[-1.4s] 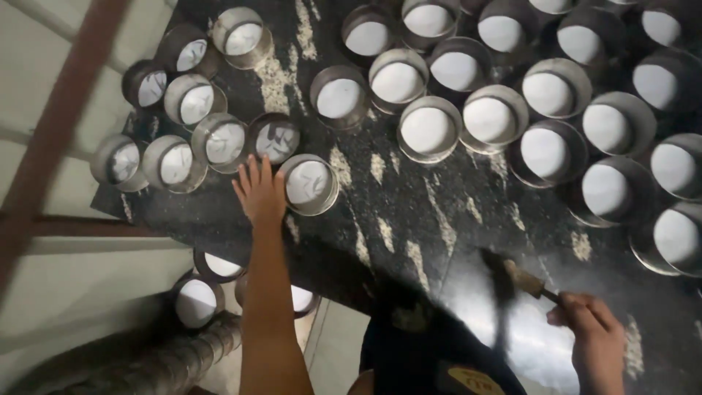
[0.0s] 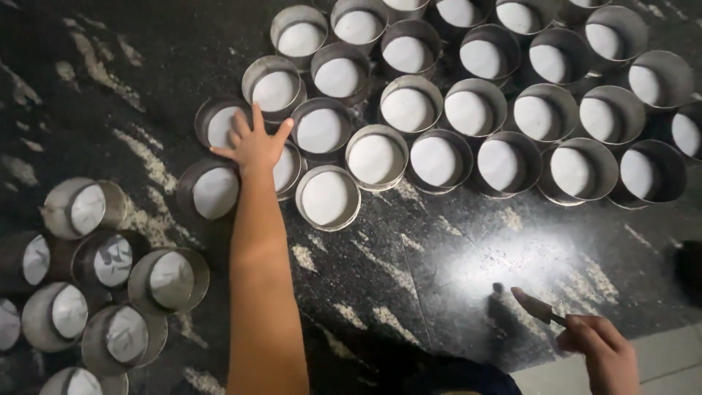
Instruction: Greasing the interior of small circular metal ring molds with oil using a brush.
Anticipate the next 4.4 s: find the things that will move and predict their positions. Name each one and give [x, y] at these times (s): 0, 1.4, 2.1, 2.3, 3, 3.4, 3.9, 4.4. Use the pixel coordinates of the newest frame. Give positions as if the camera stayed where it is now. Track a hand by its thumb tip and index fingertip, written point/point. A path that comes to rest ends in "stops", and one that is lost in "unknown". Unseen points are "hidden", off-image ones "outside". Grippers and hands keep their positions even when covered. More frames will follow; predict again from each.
wooden-handled oil brush: [536, 307] [548, 289] outside [701, 266] [698, 260] outside [614, 245] [561, 249]
silver paper-lined ring mold: [328, 197] [328, 197] [426, 265] [448, 259] [504, 239] [532, 219] [551, 225] [560, 238]
silver paper-lined ring mold: [281, 170] [376, 228] [344, 216] stops
dark paper-lined ring mold: [223, 124] [312, 176] stops
left hand: [292, 122]/[255, 104] [385, 214]/[365, 193] [421, 282]/[411, 293] [439, 265]/[426, 273] [514, 234]/[492, 226] [553, 224]/[549, 190] [588, 221]/[571, 194] [576, 244]/[579, 212]
right hand: [578, 325]/[570, 322] [587, 306]/[579, 306] outside outside outside outside [646, 274]/[638, 270] [566, 258]/[568, 259]

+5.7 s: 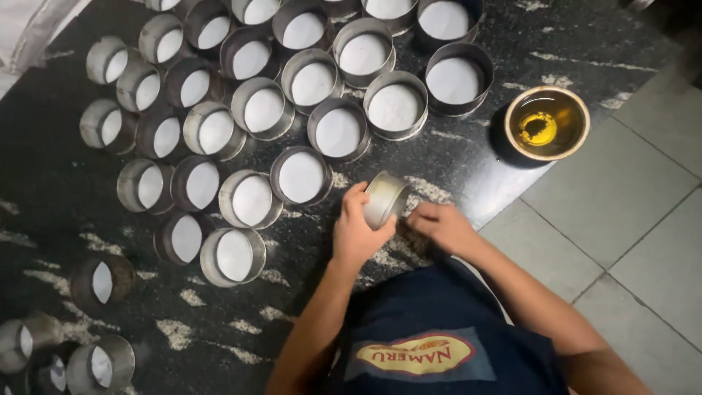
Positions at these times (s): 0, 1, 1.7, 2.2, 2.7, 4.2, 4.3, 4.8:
wooden-handled oil brush: [407, 219] [398, 226] [404, 241] [440, 193] [498, 178] [572, 166] [564, 164] [476, 198]
silver paper-lined ring mold: [386, 201] [375, 206] [327, 259] [197, 351] [126, 378] hidden hidden hidden
dark paper-lined ring mold: [102, 282] [102, 282] [102, 282] [102, 282] [102, 282] hidden [312, 254] [401, 212]
left hand: [392, 215]/[370, 186] [379, 211]/[363, 180] [306, 256]/[299, 243] [198, 378]/[208, 375] [143, 301]/[127, 302] unknown
right hand: [413, 221]/[412, 224] [408, 224]/[404, 227] [426, 236]/[421, 239] [473, 195]/[478, 203] [526, 192]/[523, 198] [583, 192]/[578, 190] [581, 187]/[575, 185] [516, 208]/[510, 211]

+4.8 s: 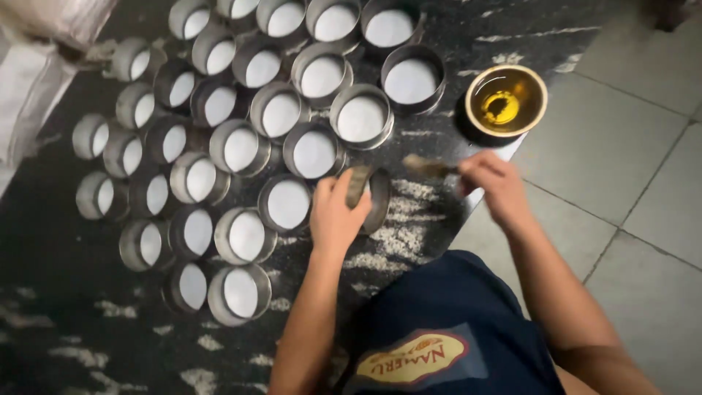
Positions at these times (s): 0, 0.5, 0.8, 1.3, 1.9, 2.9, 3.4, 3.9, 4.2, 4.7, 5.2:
wooden-handled oil brush: [429, 167] [391, 198] [383, 213] hidden hidden hidden hidden hidden [392, 239] [441, 176] [458, 150]
dark paper-lined ring mold: [367, 200] [373, 193] [360, 207] [354, 205] [351, 212] hidden hidden [355, 231] [339, 263] [267, 381] [193, 391]
silver paper-lined ring mold: [240, 293] [240, 293] [240, 293] [240, 293] [240, 293] [240, 293] [240, 293] [240, 293] [240, 293] [240, 293] [214, 307]
left hand: [366, 195]/[349, 171] [378, 193]/[362, 168] [364, 213]/[342, 187] [359, 218]/[335, 194] [357, 223]/[333, 195] unknown
right hand: [467, 166]/[464, 171] [396, 206]/[396, 210] [391, 220]/[393, 223] [384, 202]/[394, 200] [385, 215]/[389, 216] unknown

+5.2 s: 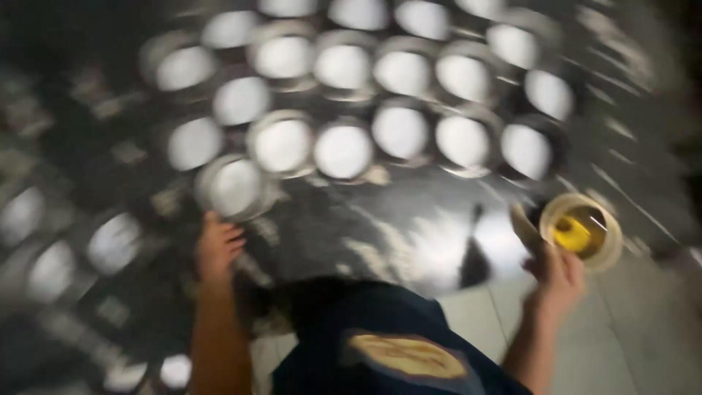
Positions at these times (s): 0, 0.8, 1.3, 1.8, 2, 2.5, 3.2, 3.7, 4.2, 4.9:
wooden-handled oil brush: [528, 232] [591, 247] [608, 246] [589, 251] [539, 234] [442, 219] [430, 223] [418, 228] [401, 248] [409, 227]
silver paper-lined ring mold: [235, 187] [365, 245] [431, 233] [459, 212] [457, 203] [458, 204] [441, 209] [422, 219] [412, 225] [411, 217]
left hand: [210, 220]/[230, 229] [310, 249]/[303, 257] [371, 226]/[350, 226] [422, 211]/[413, 184] [444, 207]/[446, 174] [441, 211]/[446, 178] [417, 223]/[415, 190] [410, 228]/[410, 195] [407, 223]/[403, 191] [407, 221]/[405, 186]
right hand: [548, 253]/[545, 249] [608, 263]/[601, 262] [609, 268]/[605, 267] [603, 268]/[598, 269] [570, 257]/[562, 256] [449, 228]/[443, 229] [436, 230]/[438, 233] [427, 240]/[420, 241] [413, 246]/[413, 251] [418, 237]/[412, 240]

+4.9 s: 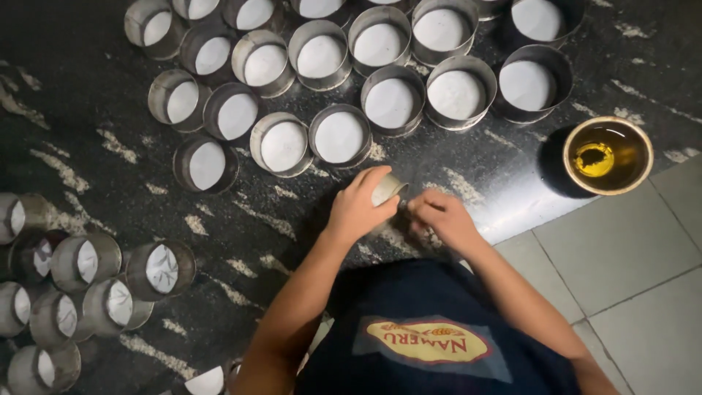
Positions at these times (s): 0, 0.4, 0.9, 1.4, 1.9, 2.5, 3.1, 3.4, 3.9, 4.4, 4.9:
wooden-handled oil brush: [403, 205] [400, 206] [448, 225] [535, 208] [600, 183] [626, 177] [594, 181] [456, 199] [426, 209] [429, 201] [425, 196]
silver paper-lined ring mold: [387, 199] [376, 204] [264, 260] [188, 258] stops
dark paper-lined ring mold: [205, 163] [205, 163] [205, 163] [205, 163] [211, 189] [319, 221] [432, 190] [452, 182] [429, 181] [428, 179] [416, 189]
left hand: [395, 201]/[385, 167] [378, 216]/[359, 188] [236, 265]/[224, 257] [164, 249]/[141, 253] [209, 211]/[223, 217] [286, 234]/[287, 248] [428, 185]/[427, 155] [454, 186]/[451, 157] [421, 197]/[408, 167] [418, 200]/[408, 166] [412, 199]/[403, 163]
right hand: [413, 213]/[409, 217] [406, 213]/[409, 215] [492, 223]/[483, 224] [577, 228]/[572, 223] [618, 200]/[613, 201] [639, 198]/[632, 199] [609, 199]/[603, 203] [464, 208]/[466, 207] [438, 207]/[437, 213] [439, 208]/[441, 211] [430, 208]/[432, 212]

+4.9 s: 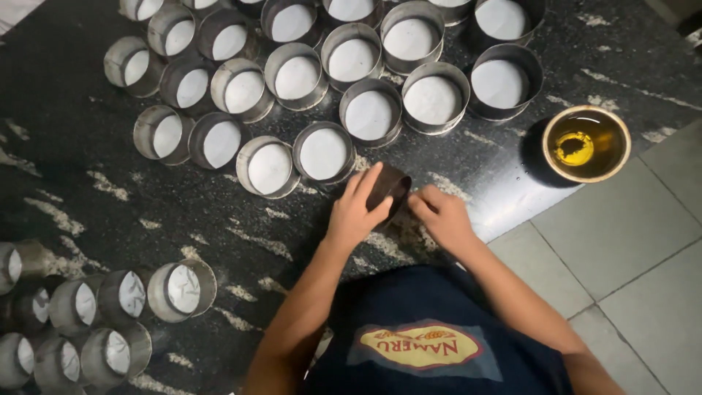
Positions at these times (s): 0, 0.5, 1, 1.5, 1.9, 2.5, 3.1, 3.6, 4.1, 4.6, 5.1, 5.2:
wooden-handled oil brush: [405, 196] [388, 228] [390, 210] [386, 231] [445, 208] [481, 191] [572, 171] [585, 161] [502, 175] [437, 192] [416, 217] [430, 200]
dark paper-lined ring mold: [388, 192] [376, 207] [368, 206] [348, 207] [234, 269] [217, 265] [199, 260] stops
silver paper-lined ring mold: [268, 167] [268, 167] [268, 167] [268, 167] [268, 167] [268, 167] [278, 208] [352, 218] [411, 193] [423, 189] [410, 196] [412, 193]
left hand: [390, 201]/[377, 166] [384, 198]/[370, 172] [378, 211]/[358, 188] [344, 218]/[332, 197] [228, 275]/[207, 270] [158, 242]/[137, 241] [265, 234]/[274, 240] [326, 226]/[318, 234] [412, 181]/[407, 157] [426, 192]/[422, 165] [411, 198]/[403, 169] [409, 204]/[401, 171]
right hand: [410, 207]/[413, 212] [402, 223]/[403, 228] [399, 223]/[401, 221] [419, 221]/[414, 224] [481, 214]/[475, 218] [514, 204]/[508, 207] [589, 189]/[585, 191] [598, 182]/[595, 182] [537, 193]/[530, 193] [439, 209]/[439, 208] [426, 219]/[425, 221] [430, 212]/[432, 215]

